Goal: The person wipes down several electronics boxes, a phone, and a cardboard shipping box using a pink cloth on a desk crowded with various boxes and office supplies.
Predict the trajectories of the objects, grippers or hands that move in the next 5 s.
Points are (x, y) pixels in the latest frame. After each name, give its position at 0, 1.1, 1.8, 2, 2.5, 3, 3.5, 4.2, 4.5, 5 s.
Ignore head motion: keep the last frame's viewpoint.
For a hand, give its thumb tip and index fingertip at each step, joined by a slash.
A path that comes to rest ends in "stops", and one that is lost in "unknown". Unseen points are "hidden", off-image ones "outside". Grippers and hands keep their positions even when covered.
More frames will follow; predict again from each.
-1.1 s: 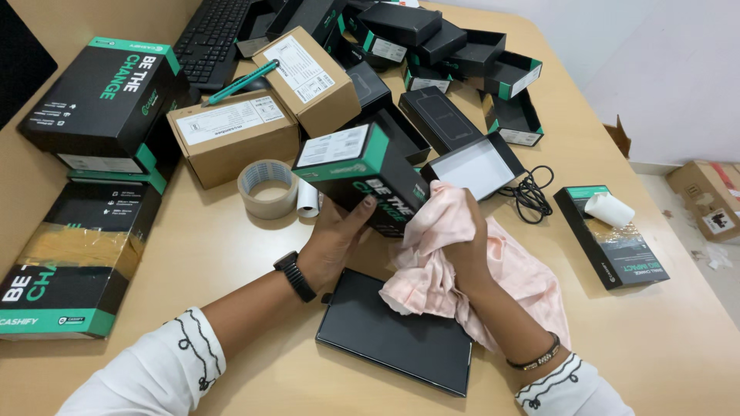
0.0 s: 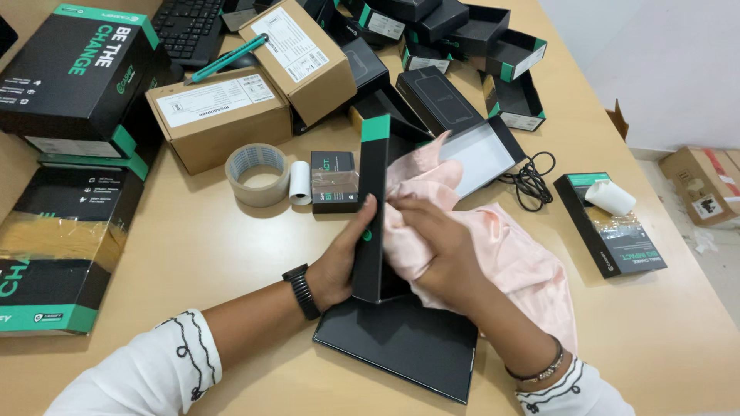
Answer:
black and green Cashify box lid: (384, 208) (379, 197) (402, 170) (405, 158) (416, 221) (407, 200) (416, 178) (401, 200) (373, 172) (354, 141)
pink satin cloth: (480, 237) (496, 231) (496, 249) (494, 251) (491, 259) (460, 277) (479, 266) (479, 200) (494, 237) (473, 184)
left hand: (368, 196)/(410, 212) (374, 188)/(397, 187) (386, 231)/(368, 141) (395, 253)/(387, 164) (390, 269)/(411, 229) (388, 261)/(401, 214) (399, 251)/(401, 173) (392, 189)/(413, 197) (357, 161)/(385, 176) (321, 143)/(356, 143)
right hand: (396, 246)/(405, 212) (419, 217)/(405, 205) (392, 270)/(382, 239) (401, 285)/(385, 248) (469, 241)/(449, 211) (449, 225)/(438, 209) (403, 259)/(396, 224) (456, 186)/(473, 164) (416, 241)/(418, 220) (486, 203)/(520, 139)

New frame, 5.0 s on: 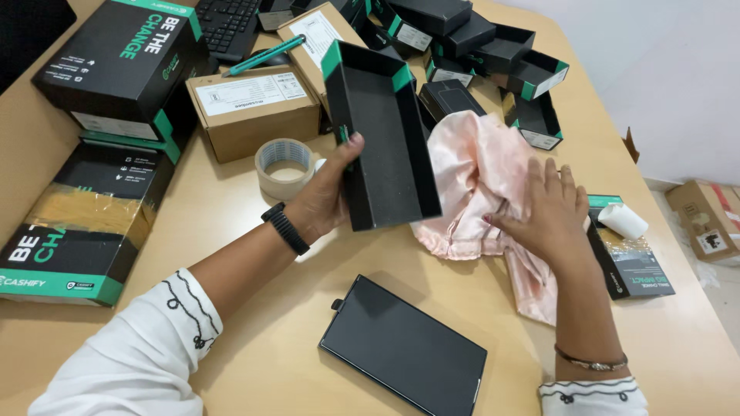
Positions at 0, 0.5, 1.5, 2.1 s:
black and green Cashify box lid: (382, 136) (409, 181) (436, 355) (433, 347)
pink satin cloth: (486, 191) (524, 202) stops
flat black box base with pull tab: (404, 347) (404, 347) (343, 338) (338, 324)
left hand: (352, 135)/(381, 139) (389, 182)/(395, 167) (323, 378)/(362, 261) (322, 368)/(352, 257)
right hand: (501, 208)/(541, 148) (467, 232)/(467, 156) outside/(470, 361) outside/(463, 347)

